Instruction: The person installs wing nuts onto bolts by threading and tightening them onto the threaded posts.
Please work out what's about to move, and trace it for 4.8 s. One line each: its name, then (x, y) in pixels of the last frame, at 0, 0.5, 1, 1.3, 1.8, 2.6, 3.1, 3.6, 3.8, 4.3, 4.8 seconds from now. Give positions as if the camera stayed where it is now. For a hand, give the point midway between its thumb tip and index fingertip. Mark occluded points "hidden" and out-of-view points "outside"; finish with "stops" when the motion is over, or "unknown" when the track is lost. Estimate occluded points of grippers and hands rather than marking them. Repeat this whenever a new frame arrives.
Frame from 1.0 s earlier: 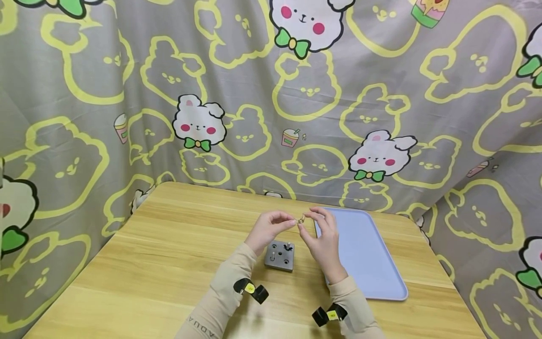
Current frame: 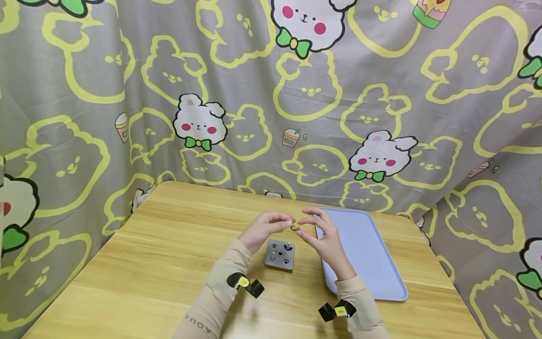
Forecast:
brass wing nut: (295, 227) (298, 225) (298, 223) (288, 219) (267, 223) (272, 245) (273, 251) stops
left hand: (293, 224) (295, 226) (295, 225) (284, 219) (263, 225) (267, 248) stops
right hand: (299, 230) (303, 227) (304, 224) (313, 217) (295, 240) (291, 258) unknown

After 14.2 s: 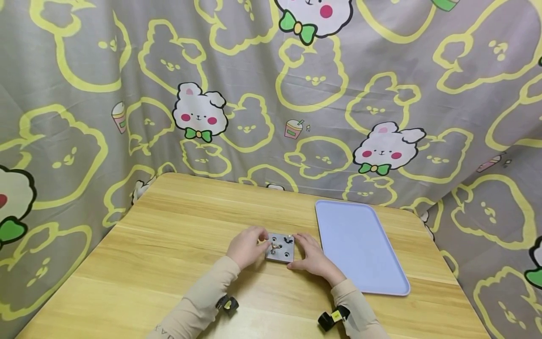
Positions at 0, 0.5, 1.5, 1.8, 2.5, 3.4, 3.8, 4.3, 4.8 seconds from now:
left hand: (270, 244) (272, 246) (280, 256) (278, 245) (270, 244) (275, 247) (272, 245) (275, 252) (276, 254)

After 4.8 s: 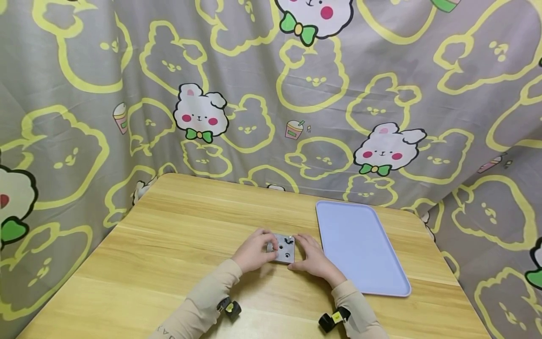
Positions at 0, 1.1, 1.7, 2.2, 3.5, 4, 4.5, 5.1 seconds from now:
left hand: (277, 255) (276, 252) (272, 245) (276, 251) (277, 251) (272, 246) (277, 250) (272, 246)

